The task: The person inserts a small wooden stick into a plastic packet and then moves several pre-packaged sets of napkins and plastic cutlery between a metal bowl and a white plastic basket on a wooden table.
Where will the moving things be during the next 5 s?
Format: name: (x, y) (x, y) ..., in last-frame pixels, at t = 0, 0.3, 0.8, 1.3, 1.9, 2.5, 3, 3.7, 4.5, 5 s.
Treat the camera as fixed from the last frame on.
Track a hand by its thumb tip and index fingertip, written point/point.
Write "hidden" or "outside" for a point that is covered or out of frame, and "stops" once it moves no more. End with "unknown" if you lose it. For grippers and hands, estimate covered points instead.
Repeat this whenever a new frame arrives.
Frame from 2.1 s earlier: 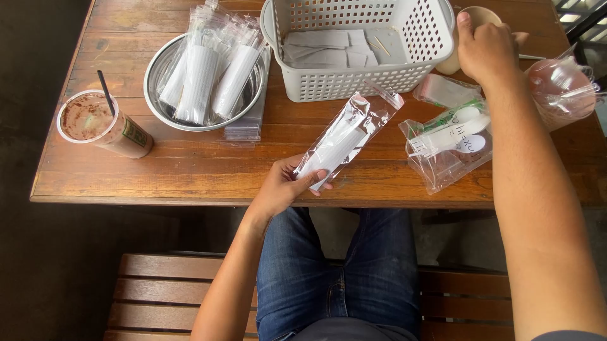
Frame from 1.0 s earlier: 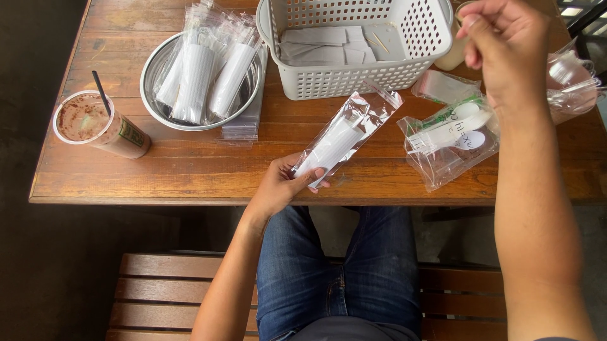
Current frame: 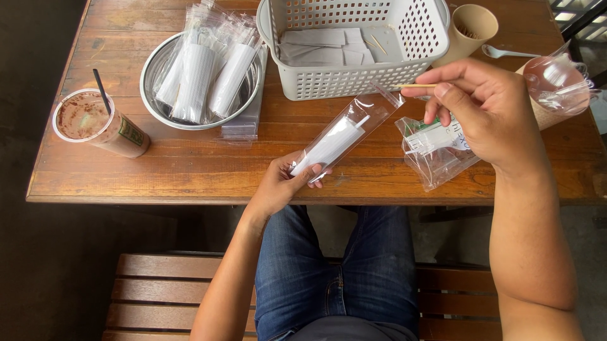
clear plastic packet with napkin and cutlery: (340, 139) (340, 139) (340, 141) (340, 142) (339, 141) (339, 144) (342, 141) (344, 139) (339, 162) (328, 167)
wooden toothpick: (425, 86) (418, 91) (403, 107) (381, 133) (359, 149) (351, 154) (340, 163) (339, 165) hidden hidden
left hand: (320, 167)/(328, 170) (320, 167)/(328, 170) (321, 168)/(330, 168) (321, 170)/(331, 169) (319, 169)/(329, 169) (319, 168)/(330, 167) (327, 181)/(331, 155) (333, 182)/(332, 155) (332, 177)/(331, 167) (335, 170)/(326, 181)
right hand: (434, 85)/(419, 86) (436, 82)/(436, 84) (421, 95)/(421, 95) (400, 119)/(393, 120) (393, 119)/(385, 117) (379, 139)/(372, 135) (381, 129)/(378, 129) (386, 116)/(387, 118) (343, 160)/(339, 165) (325, 177)/(328, 183)

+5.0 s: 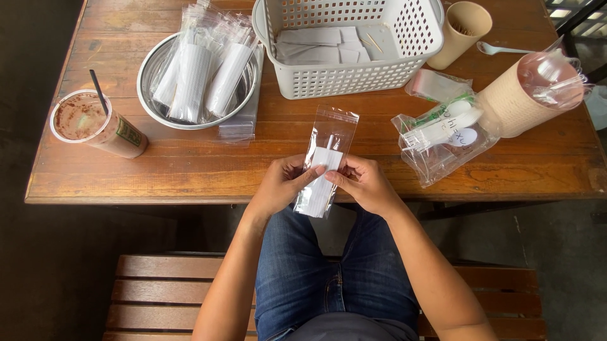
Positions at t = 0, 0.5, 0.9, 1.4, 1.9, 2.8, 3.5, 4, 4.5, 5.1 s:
clear plastic packet with napkin and cutlery: (325, 164) (328, 162) (332, 162) (331, 161) (331, 162) (330, 161) (334, 173) (228, 87) (203, 64) hidden
bundle of plastic-wrapped napkin and cutlery sets: (201, 67) (201, 67) (201, 67) (201, 67) (201, 67) (201, 67) (201, 67) (201, 67) (201, 67) (215, 68)
left hand: (332, 167)/(323, 179) (326, 171)/(320, 179) (332, 181)/(323, 182) (330, 182)/(321, 181) (331, 183)/(322, 181) (330, 182)/(320, 180) (334, 191)/(325, 186) (224, 109)/(212, 87) (208, 78)/(189, 44) (238, 87)/(174, 42)
right hand: (322, 174)/(325, 181) (325, 176)/(331, 180) (325, 175)/(332, 182) (329, 168)/(330, 177) (333, 167)/(333, 174) (335, 165)/(336, 173) (344, 163)/(341, 164) (350, 159)/(340, 159) (346, 164)/(338, 162) (347, 164)/(339, 164)

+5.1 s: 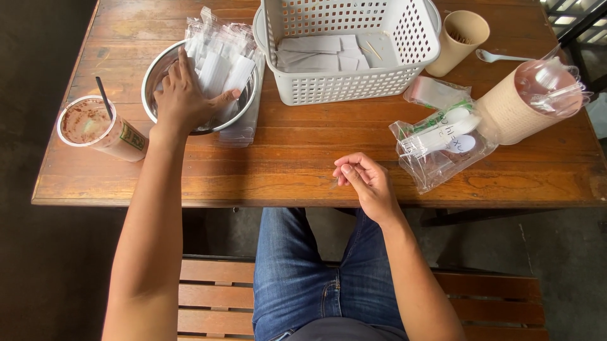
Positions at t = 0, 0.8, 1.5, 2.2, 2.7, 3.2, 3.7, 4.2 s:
bundle of plastic-wrapped napkin and cutlery sets: (214, 73) (213, 77) (210, 73) (194, 26) (174, 27) (190, 52) (204, 57) (219, 24)
left hand: (238, 91)/(177, 48) (231, 95)/(192, 69) (225, 90)/(185, 62) (206, 57)/(187, 23) (184, 47)/(181, 25) (201, 76)/(191, 73) (211, 75)/(201, 74) (234, 67)/(224, 35)
right hand: (343, 168)/(336, 167) (344, 168)/(336, 168) (345, 167)/(337, 166) (343, 164)/(335, 165) (330, 156)/(324, 154) (326, 73)/(318, 70) (326, 127)/(316, 131) (331, 134)/(335, 97)

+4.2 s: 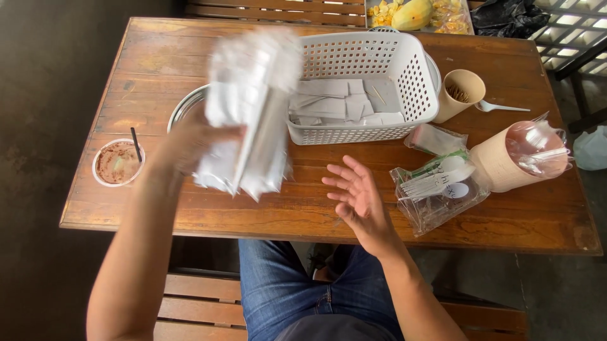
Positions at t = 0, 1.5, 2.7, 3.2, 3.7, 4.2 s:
bundle of plastic-wrapped napkin and cutlery sets: (249, 118) (355, 177) (347, 169) (341, 160) (336, 153) (336, 153)
left hand: (256, 138)/(247, 102) (358, 179)/(355, 152) (341, 207)/(349, 181) (341, 212)/(345, 174) (314, 180)/(332, 156) (329, 182)/(318, 148)
right hand: (337, 208)/(342, 159) (357, 186)/(347, 180) (354, 202)/(340, 186) (368, 171)/(354, 167) (331, 90)/(331, 67) (328, 79)/(327, 70)

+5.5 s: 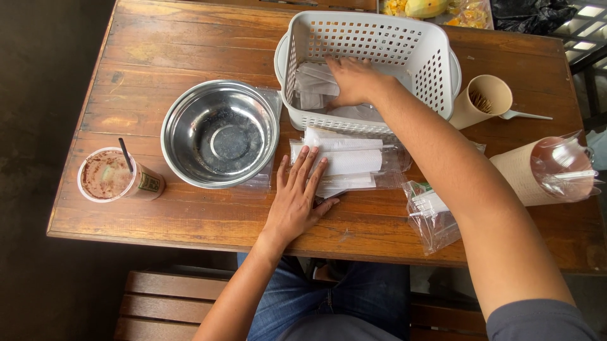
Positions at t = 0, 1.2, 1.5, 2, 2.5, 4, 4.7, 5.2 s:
bunch of folded white napkins: (321, 81) (227, 121) (240, 115) stops
bunch of folded white napkins: (366, 100) (366, 100) (366, 100) (357, 100) (355, 102) (201, 135) (222, 137) (220, 141)
right hand: (324, 113)/(326, 55) (235, 130)/(223, 129) (249, 95)/(238, 88) (333, 99)/(340, 65) (337, 110)/(341, 94) (216, 129)/(196, 115) (263, 134)/(258, 128) (310, 56)/(304, 65)

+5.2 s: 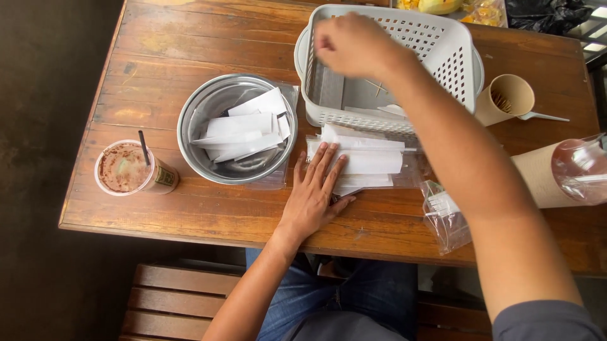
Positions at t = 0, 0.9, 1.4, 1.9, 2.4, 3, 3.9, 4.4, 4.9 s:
bunch of folded white napkins: (387, 113) (385, 109) (385, 107) (388, 110) (402, 73) (399, 65) (397, 81) (404, 98) (405, 92)
right hand: (332, 50)/(326, 59) (352, 101)/(342, 99) (375, 117)/(374, 102) (374, 122)/(368, 110) (385, 72)/(391, 73) (395, 33)/(391, 43) (395, 75)/(395, 71) (395, 101)/(407, 85) (396, 100)/(404, 80)

